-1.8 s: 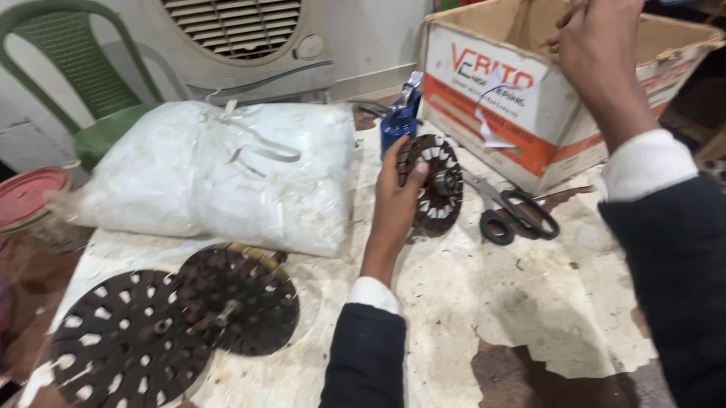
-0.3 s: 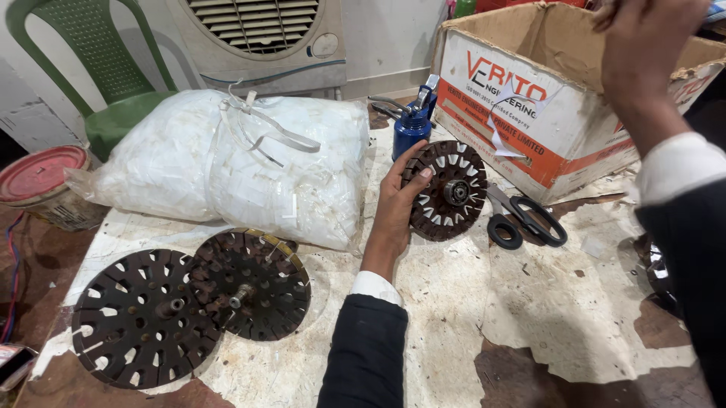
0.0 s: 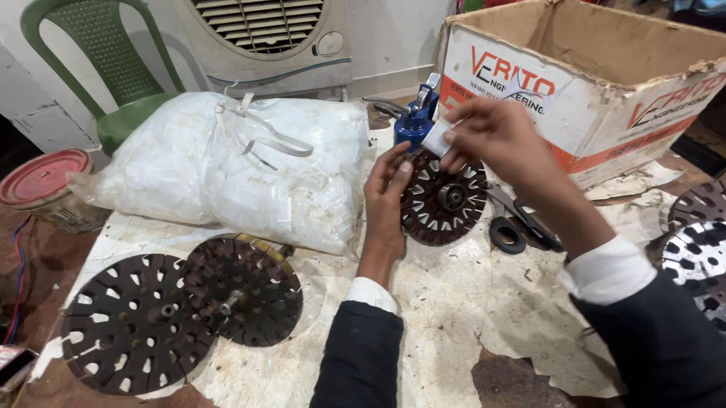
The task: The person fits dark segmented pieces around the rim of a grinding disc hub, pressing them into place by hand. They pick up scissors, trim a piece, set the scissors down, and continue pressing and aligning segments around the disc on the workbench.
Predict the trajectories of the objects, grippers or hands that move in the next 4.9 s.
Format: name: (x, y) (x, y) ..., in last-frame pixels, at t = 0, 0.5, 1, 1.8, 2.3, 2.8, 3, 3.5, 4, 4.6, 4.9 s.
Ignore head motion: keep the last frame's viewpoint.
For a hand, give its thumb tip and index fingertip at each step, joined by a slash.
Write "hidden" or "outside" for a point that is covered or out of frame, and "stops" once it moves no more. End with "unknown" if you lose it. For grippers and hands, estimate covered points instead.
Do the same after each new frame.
small white insulation paper piece: (439, 137) (429, 163) (610, 7) hidden hidden hidden hidden hidden hidden hidden hidden
small white insulation paper piece: hidden hidden hidden hidden hidden hidden hidden (432, 132) (403, 159) (411, 142) outside
left hand: (412, 167)/(413, 147) (417, 165)/(417, 157) (416, 165)/(417, 153) (420, 164)/(427, 152) (418, 159)/(424, 147) (417, 159)/(424, 148) (417, 160)/(423, 147) (399, 170)/(411, 151) (399, 165)/(405, 156) (399, 161)/(407, 163) (400, 160)/(411, 152)
right hand: (458, 135)/(453, 125) (435, 161)/(436, 152) (599, 17)/(598, 4) (571, 90)/(559, 83) (563, 49)/(576, 40) (575, 29)/(596, 24) (596, 32)/(599, 35) (444, 112)/(439, 114) (418, 155)/(409, 150) (427, 140)/(423, 143) (624, 5)/(613, 3)

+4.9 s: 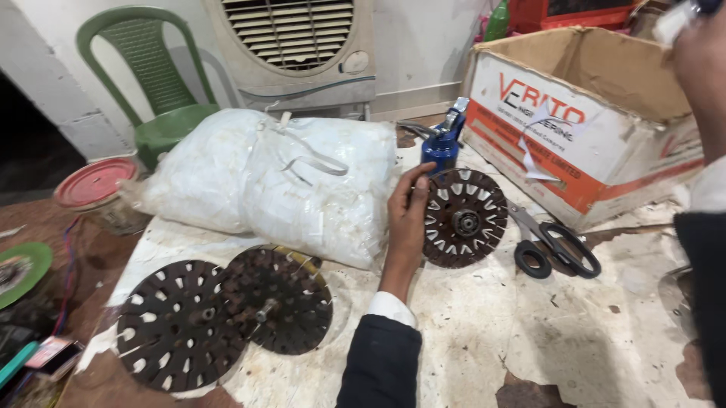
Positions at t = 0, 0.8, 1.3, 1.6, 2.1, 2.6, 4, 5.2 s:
small white insulation paper piece: hidden hidden hidden hidden hidden hidden (437, 178) (451, 178)
left hand: (424, 178)/(435, 171) (419, 174)/(434, 169) (420, 174)/(437, 168) (421, 173)/(437, 167) (421, 172)/(437, 166) (422, 173)/(436, 166) (424, 177)/(432, 168) (440, 176)/(440, 174)
right hand: (656, 34)/(644, 33) (594, 117)/(582, 110) (615, 119)/(605, 115) (609, 118)/(599, 107) (595, 120)/(589, 100) (599, 112)/(592, 93) (444, 174)/(446, 155) (462, 175)/(452, 169)

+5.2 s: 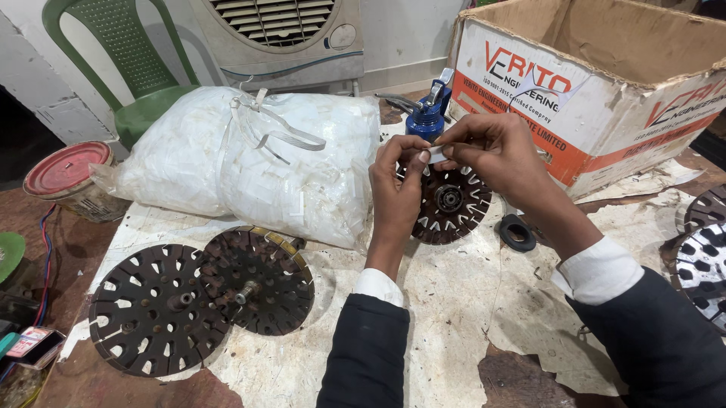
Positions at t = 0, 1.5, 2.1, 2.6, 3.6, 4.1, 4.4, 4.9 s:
dark slotted metal disc with white inserts: (447, 197) (444, 195) (449, 197) (460, 199) (464, 200) (464, 201) (460, 203) (458, 204)
small white insulation paper piece: (438, 154) (403, 147) (434, 151) (441, 152) (446, 149) (454, 151) stops
left hand: (426, 153)/(427, 150) (408, 147)/(419, 139) (421, 154)/(428, 147) (429, 152)/(440, 148) (436, 153)/(435, 154) (424, 138)/(435, 154) (467, 162)/(438, 148) (461, 159)/(439, 156)
right hand: (449, 151)/(438, 145) (450, 145)/(448, 131) (454, 148)/(451, 141) (454, 155)/(454, 142) (459, 151)/(460, 141) (446, 167)/(454, 134) (452, 192)/(454, 129) (449, 210)/(440, 147)

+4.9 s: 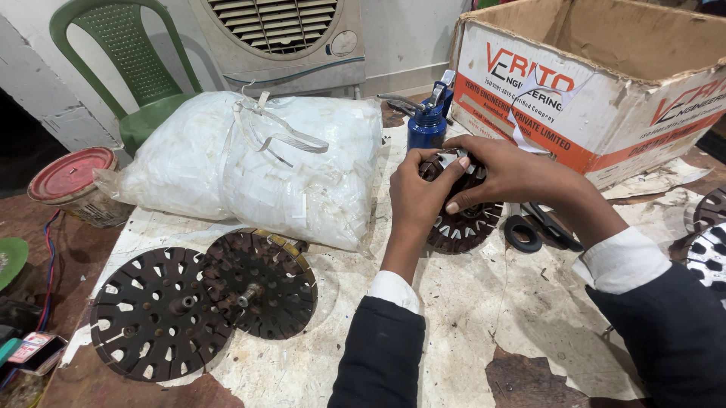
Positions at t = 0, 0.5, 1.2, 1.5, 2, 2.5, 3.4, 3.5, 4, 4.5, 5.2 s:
small white insulation paper piece: (458, 154) (448, 155) (437, 158) (436, 158) (439, 155) (438, 155) (450, 154) (445, 155) (440, 153) (441, 151) (447, 146)
left hand: (464, 161)/(442, 158) (456, 158)/(437, 164) (409, 150)/(431, 157) (411, 149)/(432, 158) (416, 147)/(434, 153) (421, 145)/(435, 156) (442, 148)/(438, 159) (437, 145)/(437, 154) (425, 146)/(435, 150) (427, 145)/(433, 153) (433, 142)/(437, 150)
right hand: (452, 212)/(443, 149) (448, 215)/(448, 147) (446, 183)/(442, 152) (448, 149)/(439, 154) (447, 148)/(441, 156) (452, 146)/(444, 150) (451, 154)/(443, 152) (450, 156)/(442, 153) (448, 155)/(442, 154) (450, 155)/(443, 153) (457, 151)/(450, 150)

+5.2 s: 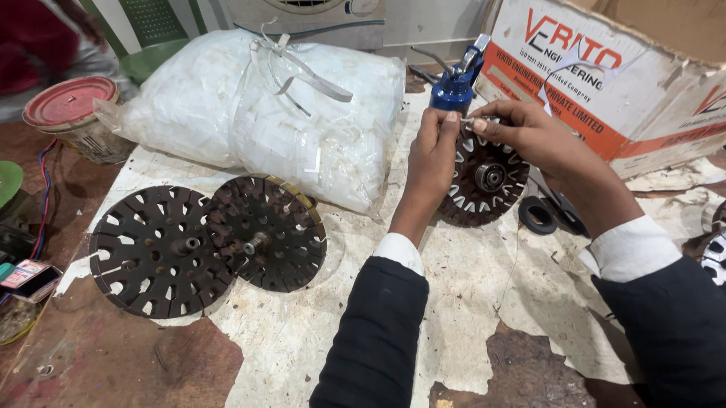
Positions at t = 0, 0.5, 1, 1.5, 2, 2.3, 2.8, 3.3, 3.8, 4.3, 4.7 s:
right hand: (476, 127)/(468, 125) (477, 125)/(471, 124) (479, 123)/(471, 124) (476, 121)/(479, 121) (479, 121)/(477, 121) (480, 113)/(477, 120) (485, 114)/(475, 119) (479, 121)/(473, 120) (495, 129)/(473, 120) (481, 121)/(470, 120) (477, 119)/(470, 122)

